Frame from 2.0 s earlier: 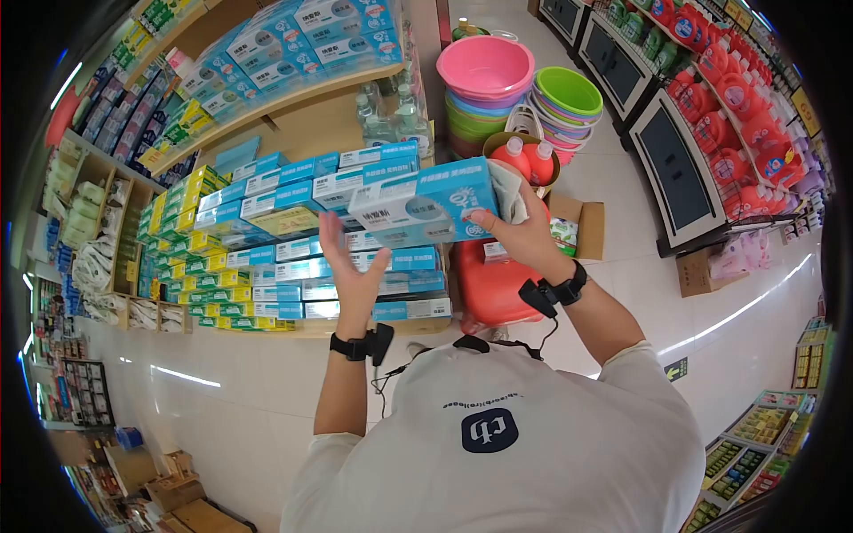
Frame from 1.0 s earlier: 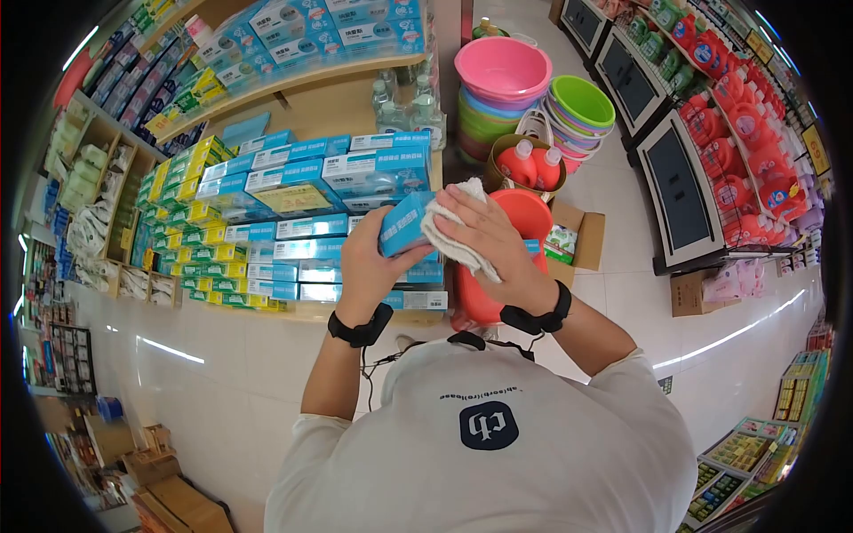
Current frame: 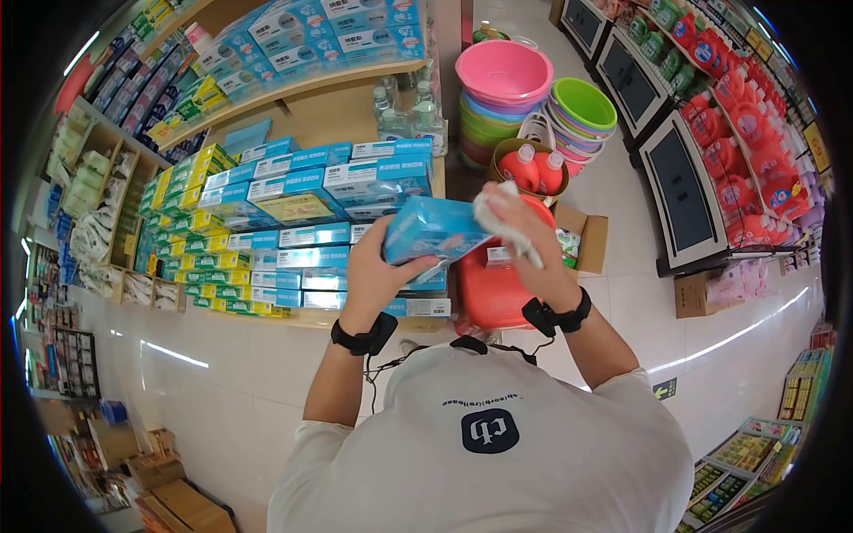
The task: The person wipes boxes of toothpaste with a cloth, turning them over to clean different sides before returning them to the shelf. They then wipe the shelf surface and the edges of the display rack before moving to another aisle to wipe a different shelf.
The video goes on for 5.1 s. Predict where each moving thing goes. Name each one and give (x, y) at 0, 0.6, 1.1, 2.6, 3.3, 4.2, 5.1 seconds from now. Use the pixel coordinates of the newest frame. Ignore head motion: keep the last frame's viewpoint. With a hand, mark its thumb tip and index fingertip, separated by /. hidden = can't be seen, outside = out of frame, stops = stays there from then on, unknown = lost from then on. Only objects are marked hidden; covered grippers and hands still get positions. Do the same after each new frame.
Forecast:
blue and white toothpaste multipack: (437, 229) (443, 235) (454, 231) (458, 220) (483, 209) (476, 229) (461, 218)
white cleaning cloth: (505, 221) (508, 211) (547, 224) (529, 209) (554, 219) (423, 239) (435, 254)
left hand: (437, 261)/(407, 220) (438, 263)/(415, 215) (418, 279)/(388, 192) (441, 243)/(411, 214) (428, 247)/(392, 187) (441, 244)/(435, 219) (431, 249)/(417, 222)
right hand: (507, 242)/(486, 201) (494, 228)/(488, 187) (497, 254)/(518, 197) (526, 221)/(521, 185) (536, 211)/(523, 192) (452, 261)/(416, 226) (455, 268)/(414, 244)

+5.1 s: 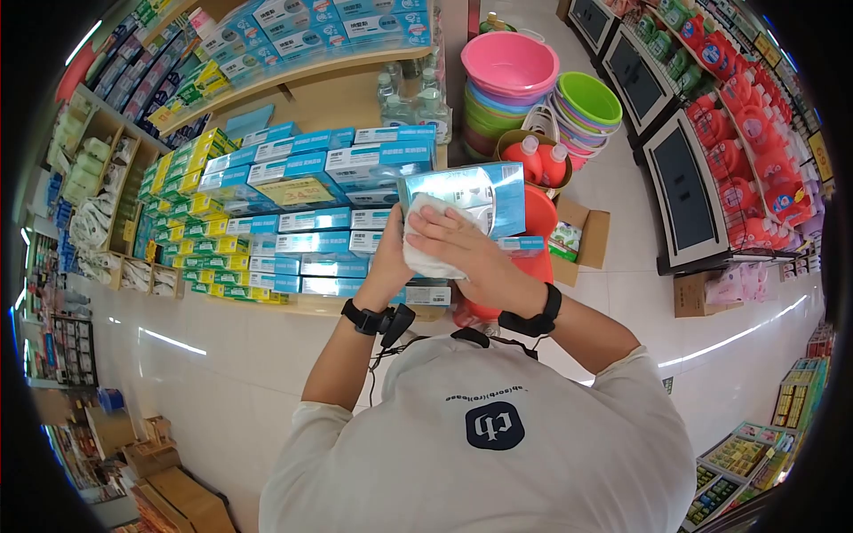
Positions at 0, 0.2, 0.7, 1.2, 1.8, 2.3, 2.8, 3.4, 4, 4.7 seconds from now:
blue and white toothpaste multipack: (464, 204) (462, 202) (459, 203) (458, 200) (441, 208) (426, 213) (427, 221) (437, 229) (446, 233) (449, 226)
white cleaning cloth: (437, 239) (452, 208) (458, 215) (456, 245) (487, 235) (496, 224) (508, 186) (511, 218) (530, 215) (541, 219)
left hand: (433, 234)/(419, 207) (437, 234)/(422, 203) (428, 237)/(419, 205) (416, 232)/(412, 202) (394, 229)/(400, 208) (375, 230)/(384, 211) (375, 243)/(382, 219) (372, 228)/(390, 203) (392, 220)/(387, 204) (398, 239)/(382, 205)
right hand: (457, 254)/(416, 228) (470, 231)/(439, 197) (478, 238)/(449, 203) (481, 246)/(448, 226) (507, 254)/(466, 243) (520, 243)/(480, 230) (531, 208)/(493, 180) (513, 248)/(498, 214) (502, 223)/(507, 191) (512, 242)/(512, 190)

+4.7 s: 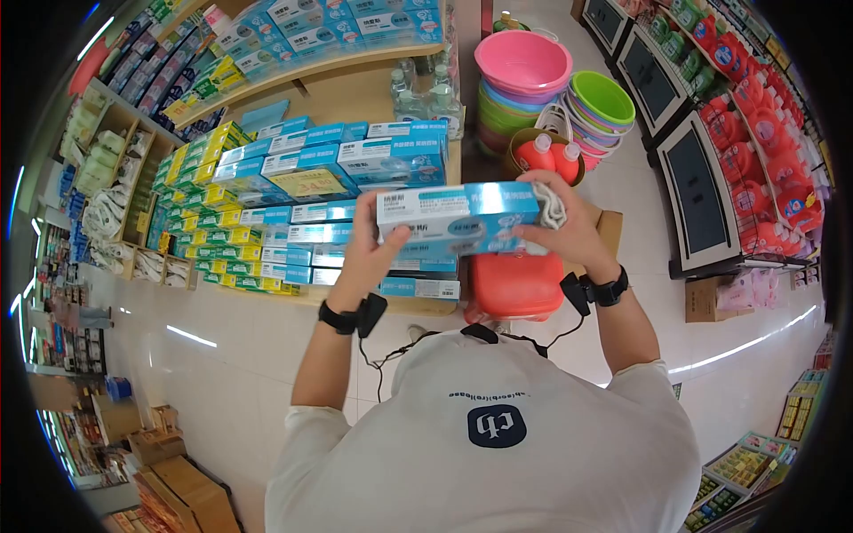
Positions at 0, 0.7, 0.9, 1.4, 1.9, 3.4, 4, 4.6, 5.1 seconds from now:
blue and white toothpaste multipack: (457, 217) (401, 85) (394, 100) (393, 122) (390, 126) stops
white cleaning cloth: (548, 211) (480, 76) (458, 93) (453, 117) (455, 120) (555, 314) (552, 363) (557, 355) (584, 342)
left hand: (406, 227)/(392, 194) (351, 104)/(339, 77) (353, 116)/(345, 93) (355, 136)/(350, 113) (355, 131)/(353, 122) (405, 391)/(405, 394) (386, 380)/(386, 380) (391, 366)/(393, 368) (402, 364)/(405, 365)
right hand: (519, 233)/(519, 181) (457, 93)/(461, 53) (444, 108)/(443, 75) (445, 129)/(439, 106) (445, 136)/(435, 112) (555, 310)/(554, 312) (556, 362)/(553, 354) (559, 359)/(562, 355) (585, 340)/(588, 337)

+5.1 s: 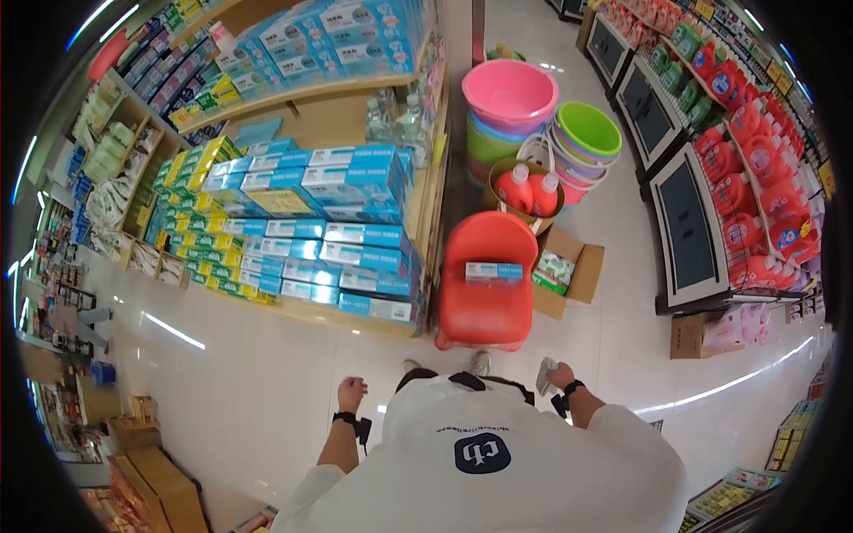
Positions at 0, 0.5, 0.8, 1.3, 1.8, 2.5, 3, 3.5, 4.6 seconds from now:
white cleaning cloth: (546, 374) (542, 364) (555, 377) (577, 339) (500, 208) (422, 193) (426, 183) stops
left hand: (358, 378)/(362, 380) (377, 400)/(381, 401) (390, 409)/(389, 414) (415, 382)/(417, 384) (426, 370)/(426, 368) (408, 262)/(390, 238) (411, 260)/(391, 237) (412, 261)/(392, 235) (428, 243)/(417, 222)
right hand: (548, 373)/(552, 370) (547, 361)/(544, 354) (560, 373)/(559, 367) (581, 337)/(580, 331) (506, 213)/(502, 195) (437, 199)/(418, 191) (438, 189)/(422, 181) stops

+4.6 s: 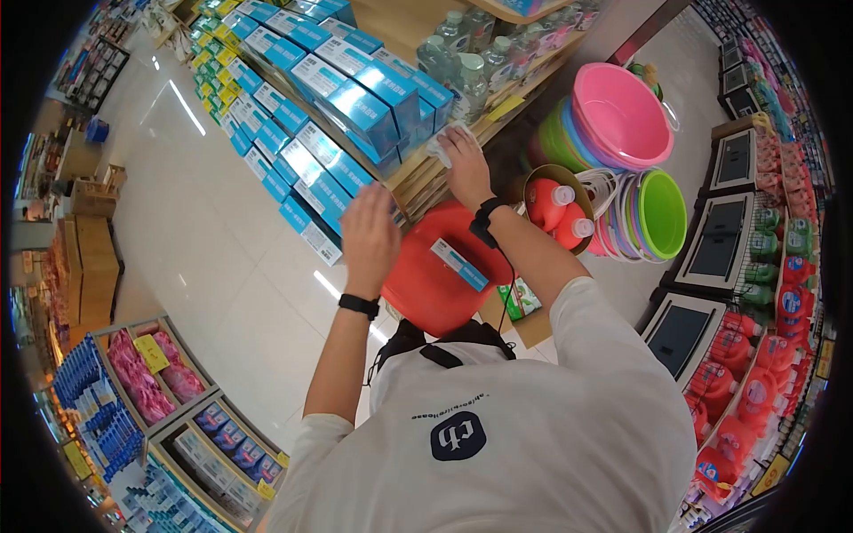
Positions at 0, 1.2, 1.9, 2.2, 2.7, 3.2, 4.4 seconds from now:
white cleaning cloth: (449, 143) (450, 208) (407, 313) (356, 337) (324, 291) (319, 264) (336, 265)
left hand: (386, 219)/(387, 191) (395, 298)/(398, 289) (321, 377)/(325, 379) (272, 380)/(276, 379) (256, 363)/(260, 364) (205, 275)/(210, 276) (301, 221)/(310, 217)
right hand: (452, 162)/(439, 140) (464, 228)/(448, 201) (415, 323)/(405, 303) (366, 341)/(354, 324) (331, 303)/(331, 283) (320, 274)/(320, 255) (339, 270)/(352, 255)

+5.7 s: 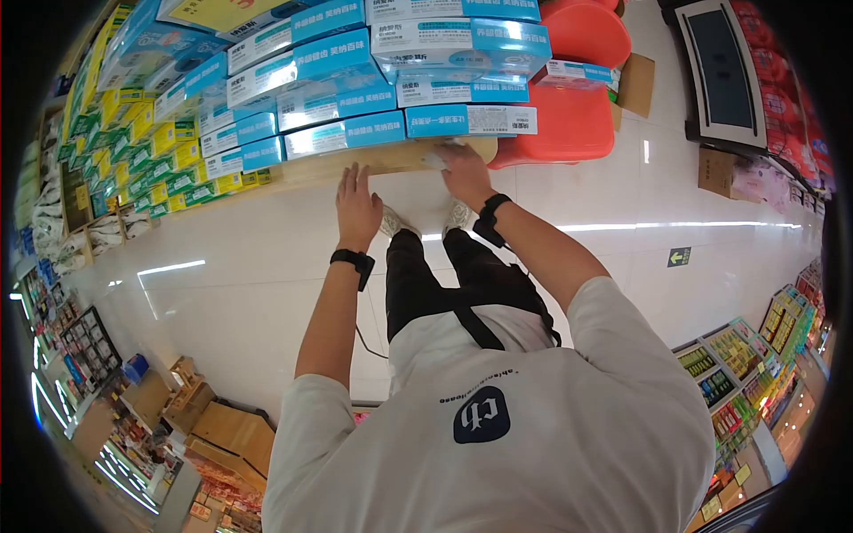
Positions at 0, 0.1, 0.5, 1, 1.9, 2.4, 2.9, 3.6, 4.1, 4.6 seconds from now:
white cleaning cloth: (437, 157) (423, 159) (456, 153) (365, 162) (336, 169) (478, 153) (269, 189) (401, 163) (284, 186) (356, 172)
left hand: (373, 194)/(370, 171) (368, 190)/(363, 164) (368, 188)/(367, 161) (317, 206)/(311, 182) (278, 212)/(271, 185) (288, 209)/(273, 183) (284, 214)/(274, 186) stops
right hand: (445, 170)/(435, 149) (432, 172)/(421, 152) (465, 164)/(467, 152) (375, 169)/(367, 160) (353, 175)/(339, 162) (494, 163)/(485, 143) (281, 185)/(265, 180) (416, 168)/(403, 154) (296, 189)/(281, 176) (373, 175)/(358, 163)

